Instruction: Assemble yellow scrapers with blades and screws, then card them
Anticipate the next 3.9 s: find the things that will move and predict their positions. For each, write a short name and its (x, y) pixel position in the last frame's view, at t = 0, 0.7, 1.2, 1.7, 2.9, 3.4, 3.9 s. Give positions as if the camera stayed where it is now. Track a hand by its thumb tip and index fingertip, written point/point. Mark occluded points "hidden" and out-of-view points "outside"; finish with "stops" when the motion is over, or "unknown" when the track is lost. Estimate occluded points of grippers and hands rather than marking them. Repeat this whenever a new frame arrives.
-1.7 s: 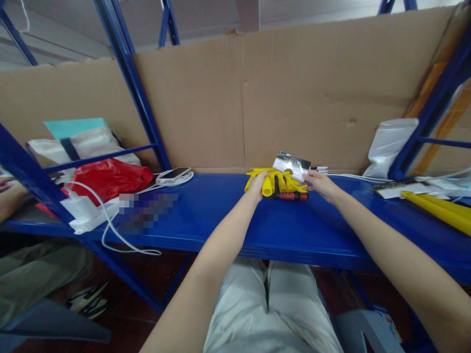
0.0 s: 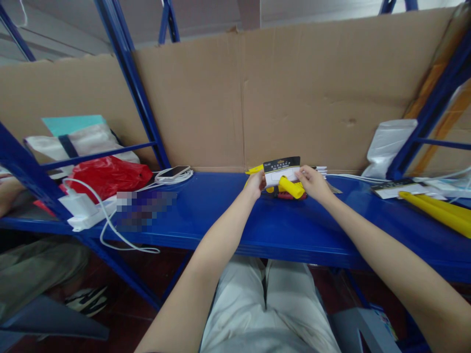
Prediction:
yellow scraper: (288, 186) (293, 199) (295, 197) (294, 199) (293, 202) (295, 206) (300, 207)
left hand: (265, 165)/(270, 166) (272, 168)/(276, 167) (262, 157)/(272, 168) (282, 171)/(274, 163) (273, 176)/(267, 169) (273, 178)/(269, 172) (270, 177)/(263, 170)
right hand: (292, 172)/(295, 176) (296, 168)/(302, 175) (300, 167)/(304, 173) (295, 169)/(297, 175) (278, 188)/(280, 181) (281, 192)/(273, 187) (283, 194)/(276, 187)

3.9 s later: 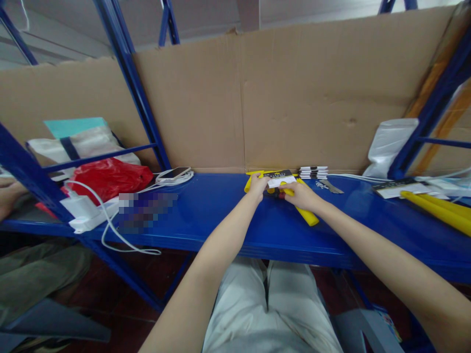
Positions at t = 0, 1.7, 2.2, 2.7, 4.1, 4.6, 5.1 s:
yellow scraper: (301, 208) (441, 210) (437, 211) stops
black and white packaging card: (280, 178) (417, 181) (414, 186) (413, 185) (417, 186) stops
left hand: (270, 178)/(264, 171) (272, 180)/(266, 173) (272, 180)/(267, 172) (265, 175)/(263, 169) (259, 181)/(258, 180) (264, 186)/(261, 179) (260, 182)/(253, 178)
right hand: (284, 195)/(277, 187) (423, 197)/(413, 194) (421, 183)/(418, 190) (425, 189)/(419, 187) (302, 179)/(296, 179) stops

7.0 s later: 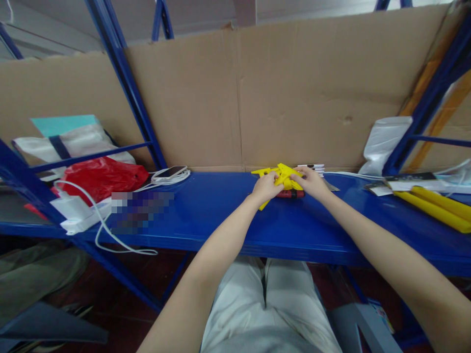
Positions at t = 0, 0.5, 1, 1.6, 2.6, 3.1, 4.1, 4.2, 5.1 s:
yellow scraper handle: (273, 189) (265, 188) stops
right hand: (291, 175)/(290, 171) (283, 185)/(281, 178) (283, 190)/(278, 182) (313, 171)/(309, 171) unknown

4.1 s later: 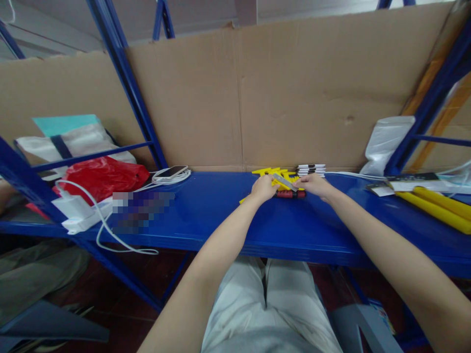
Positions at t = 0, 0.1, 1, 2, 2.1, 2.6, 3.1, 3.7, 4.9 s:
yellow scraper handle: (265, 187) (265, 187) (267, 187) (266, 187) (266, 187) (266, 187) (275, 189) stops
metal scraper blade: (286, 182) (286, 182) (286, 176) (286, 175) (286, 175) (287, 178) (299, 187) (294, 183) (296, 184)
left hand: (278, 185)/(276, 183) (278, 185)/(276, 182) (279, 183)/(277, 177) (279, 183)/(284, 175) (279, 183)/(285, 175) (279, 185)/(287, 177) (288, 188)/(297, 182) (284, 186)/(290, 178) (284, 187)/(290, 179)

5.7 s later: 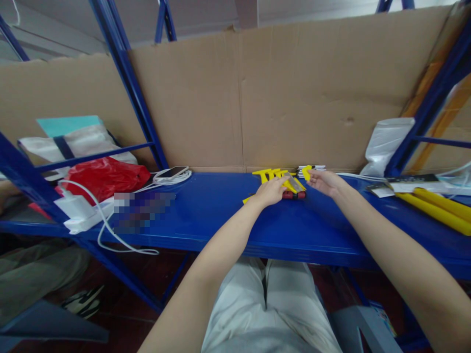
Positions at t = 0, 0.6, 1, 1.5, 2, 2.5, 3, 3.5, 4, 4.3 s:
yellow clamp plate: (307, 174) (296, 184) (296, 187) (295, 183) (295, 184) (296, 184) (296, 184) (298, 187) stops
left hand: (284, 187)/(290, 177) (288, 190)/(288, 179) (289, 190)/(292, 185) (287, 187)/(290, 183) (287, 186)/(291, 180) (288, 188)/(291, 184) (289, 188)/(291, 186) (290, 191)/(293, 187) (290, 193)/(294, 189) (291, 193)/(296, 190)
right hand: (306, 172)/(306, 171) (290, 177)/(296, 181) (289, 180)/(293, 182) (294, 175)/(299, 180) (289, 180)/(293, 184) (326, 186)/(321, 185) (323, 188)/(318, 187) (315, 190)/(317, 192) (303, 179)/(304, 182) (296, 179)/(297, 181)

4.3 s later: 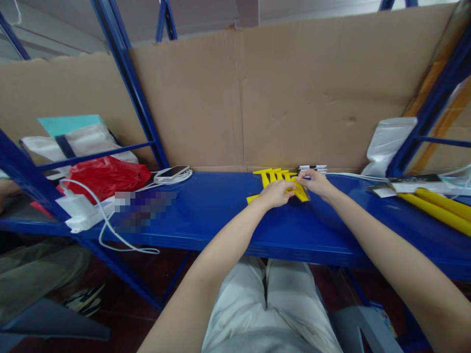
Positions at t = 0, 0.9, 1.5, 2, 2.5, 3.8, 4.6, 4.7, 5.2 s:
left hand: (293, 193)/(297, 190) (289, 187)/(292, 183) (284, 190)/(289, 175) stops
right hand: (297, 179)/(298, 181) (290, 181)/(295, 186) (290, 181)/(293, 184) (321, 176)/(319, 176) (328, 187)/(324, 183) (328, 185)/(322, 182) (325, 184)/(318, 184) stops

